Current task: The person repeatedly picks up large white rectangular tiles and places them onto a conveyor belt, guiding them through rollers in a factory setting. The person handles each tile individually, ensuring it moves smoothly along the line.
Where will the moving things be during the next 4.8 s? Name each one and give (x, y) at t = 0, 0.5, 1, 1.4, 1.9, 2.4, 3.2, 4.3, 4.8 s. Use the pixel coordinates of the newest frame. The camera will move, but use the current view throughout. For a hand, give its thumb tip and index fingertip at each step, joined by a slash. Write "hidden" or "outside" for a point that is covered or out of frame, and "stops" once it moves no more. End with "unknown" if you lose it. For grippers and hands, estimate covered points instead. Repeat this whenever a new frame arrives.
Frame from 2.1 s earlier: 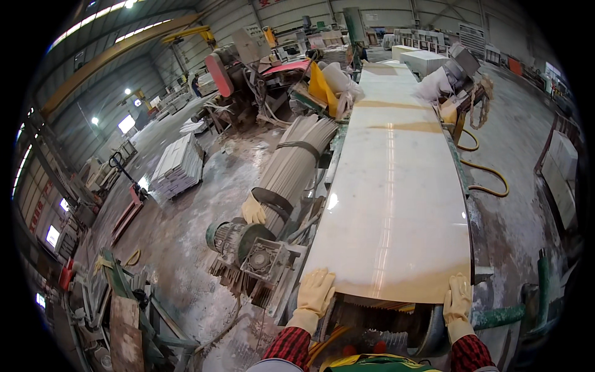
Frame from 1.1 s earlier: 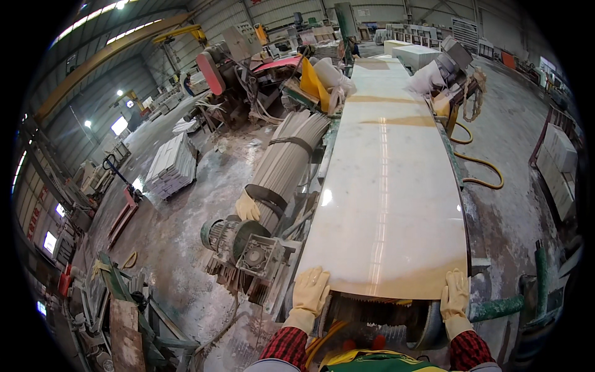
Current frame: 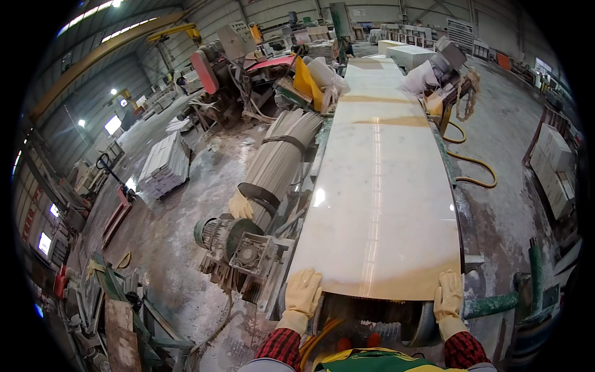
white tile with tan edge band: (377, 246) (377, 247) (377, 249) (376, 249) (375, 251) (381, 255) (389, 255) (397, 319) (523, 305)
left hand: (320, 287)/(319, 274) (320, 290)/(319, 276) (321, 291)/(319, 278) (321, 293)/(318, 280) (320, 294)/(318, 282) (316, 296)/(314, 285) (317, 298)/(320, 285) (339, 290)/(325, 283) (488, 294)/(473, 303)
right hand: (440, 289)/(443, 277) (439, 291)/(443, 278) (439, 293)/(442, 280) (439, 294)/(443, 282) (439, 296)/(443, 284) (439, 296)/(441, 286) (377, 288)/(374, 286) (365, 358)/(371, 348) (511, 346)/(513, 338)

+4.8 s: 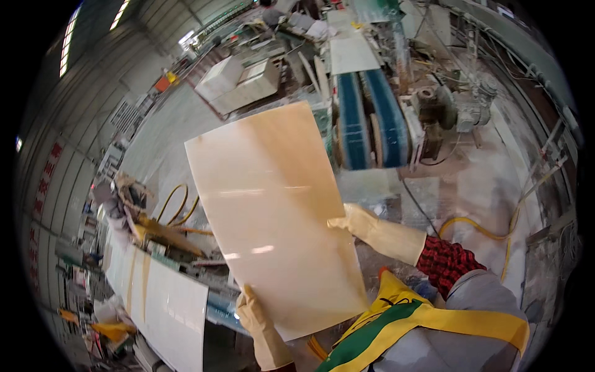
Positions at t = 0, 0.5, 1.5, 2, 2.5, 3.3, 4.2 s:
white tile with tan edge band: (274, 219) (368, 162) (363, 96) (361, 89) (361, 89) (361, 82) (348, 91)
left hand: (242, 285)/(259, 289) (325, 199)/(326, 211) (340, 164)/(344, 175) (347, 161)/(359, 172) (346, 151)/(357, 165) (350, 141)/(355, 162) (336, 278)/(355, 282)
right hand: (325, 225)/(321, 216) (395, 161)/(394, 162) (410, 163)/(411, 171) (403, 160)/(397, 172) (402, 156)/(394, 168) (400, 141)/(394, 158) (344, 210)/(345, 227)

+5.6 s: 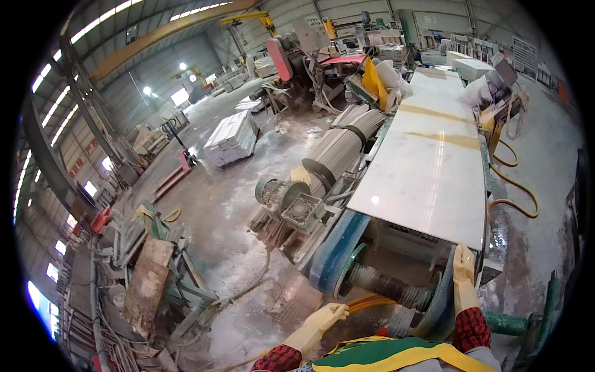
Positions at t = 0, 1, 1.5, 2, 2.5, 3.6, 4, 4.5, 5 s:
white tile with faint grey specks: (428, 195) (426, 178) (424, 180) (430, 187) stops
left hand: (341, 304)/(346, 308) (355, 230)/(356, 216) (356, 228)/(357, 213) (354, 228)/(354, 215) (353, 226)/(355, 213) (352, 227)/(354, 214) (352, 227)/(353, 215) (351, 228)/(352, 216) (346, 231)/(347, 217)

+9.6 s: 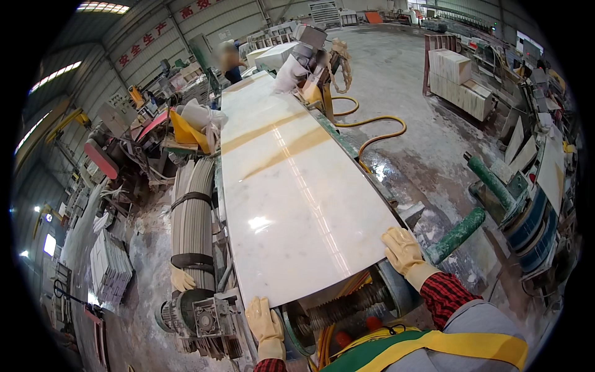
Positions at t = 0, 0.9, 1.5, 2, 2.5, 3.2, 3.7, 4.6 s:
white tile with faint grey specks: (308, 235) (306, 236) (306, 241) (308, 246) (307, 247) (309, 249) (310, 250) (312, 256)
left hand: (270, 312)/(264, 300) (271, 312)/(265, 302) (263, 301)/(258, 291) (268, 299)/(260, 287) (268, 299)/(260, 287) (270, 302)/(261, 289) (270, 303)/(261, 291) (270, 306)/(261, 294)

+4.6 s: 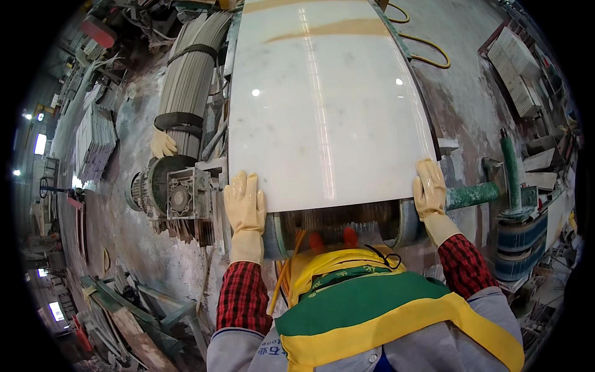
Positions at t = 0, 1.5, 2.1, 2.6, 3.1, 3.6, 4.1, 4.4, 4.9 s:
white tile with faint grey specks: (329, 144) (331, 147) (331, 150) (333, 148) (337, 152) (336, 156) (327, 153) (330, 153) (331, 198)
left hand: (259, 192)/(253, 175) (263, 199)/(251, 180) (260, 202)/(252, 209) (257, 201)/(251, 206) (260, 217)/(254, 216) (266, 223)/(260, 221) (275, 232)/(268, 225) (274, 235)/(269, 227) (270, 258)/(265, 255)
right hand: (419, 177)/(421, 164) (419, 183)/(421, 169) (420, 185)/(421, 172) (418, 185)/(419, 175) (420, 188)/(419, 177) (394, 218)/(394, 208) (365, 186)/(360, 184) (372, 183)/(366, 181) (375, 226)/(365, 222)

